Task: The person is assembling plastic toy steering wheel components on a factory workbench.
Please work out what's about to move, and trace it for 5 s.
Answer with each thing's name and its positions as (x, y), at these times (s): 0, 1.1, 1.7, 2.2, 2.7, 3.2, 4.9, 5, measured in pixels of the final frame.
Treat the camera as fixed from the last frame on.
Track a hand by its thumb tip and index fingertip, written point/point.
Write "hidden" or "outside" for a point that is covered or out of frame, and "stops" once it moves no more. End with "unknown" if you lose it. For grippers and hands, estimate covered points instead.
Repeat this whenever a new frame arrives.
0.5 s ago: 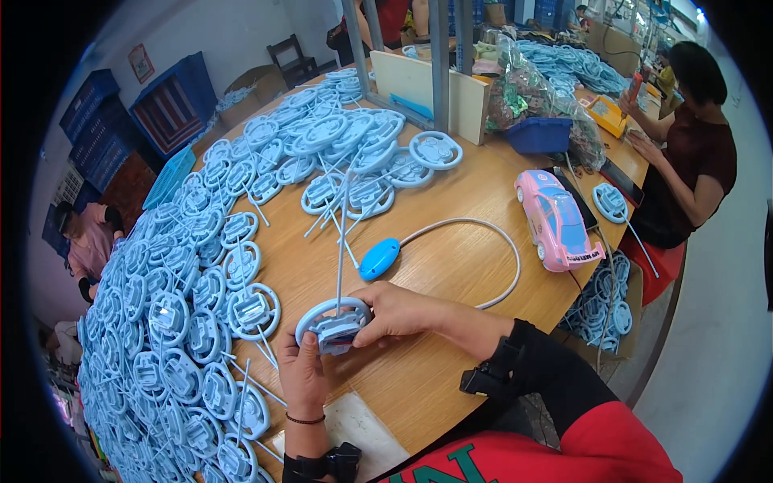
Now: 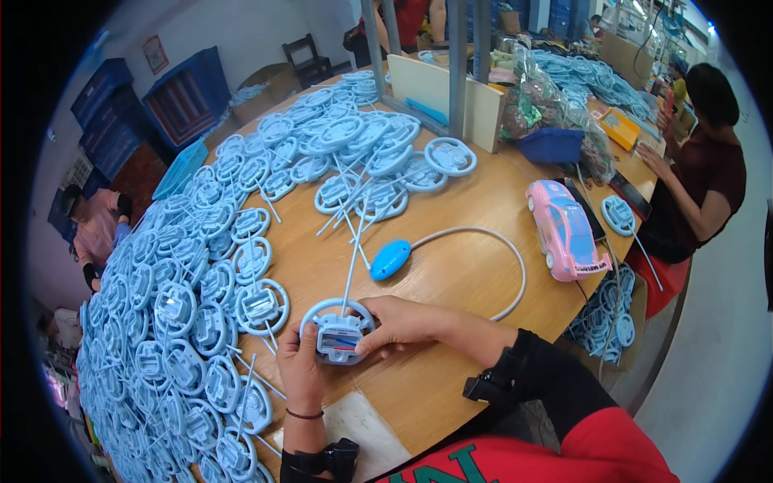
light blue toy steering wheel with antenna: (338, 332) (250, 240) stops
light blue toy steering wheel with antenna: (337, 193) (342, 188) (299, 277) (343, 315) (358, 311) (352, 315) (340, 306) (340, 306)
left hand: (309, 326)/(317, 322) (351, 199)/(330, 184) (278, 268)/(291, 275) (314, 311)/(322, 303) (313, 317)/(322, 310) (313, 317)/(323, 311) (306, 314)/(325, 304) (306, 314)/(325, 304)
right hand: (361, 351)/(351, 325) (365, 340)/(365, 332) (363, 318)/(356, 276) (366, 331)/(361, 280) (370, 336)/(362, 316) (365, 338)/(361, 321) (362, 326)/(372, 313) (362, 327)/(372, 314)

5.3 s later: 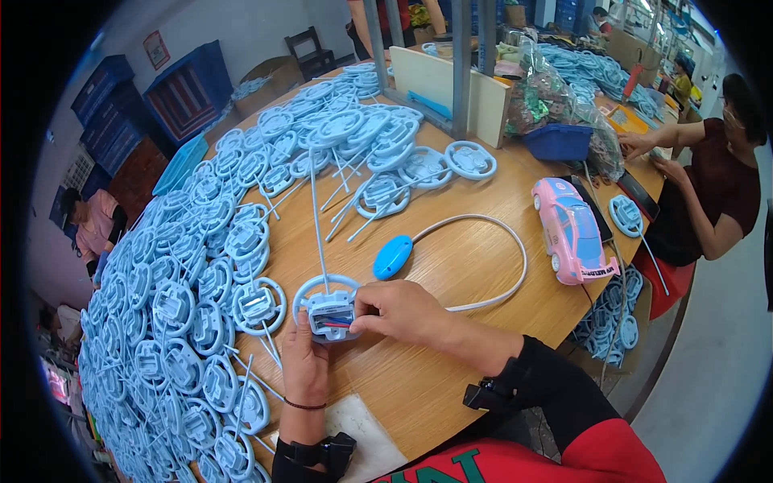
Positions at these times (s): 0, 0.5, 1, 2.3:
right hand: (357, 329)/(367, 315) (366, 331)/(348, 323) (360, 332)/(342, 322) (363, 317)/(372, 304)

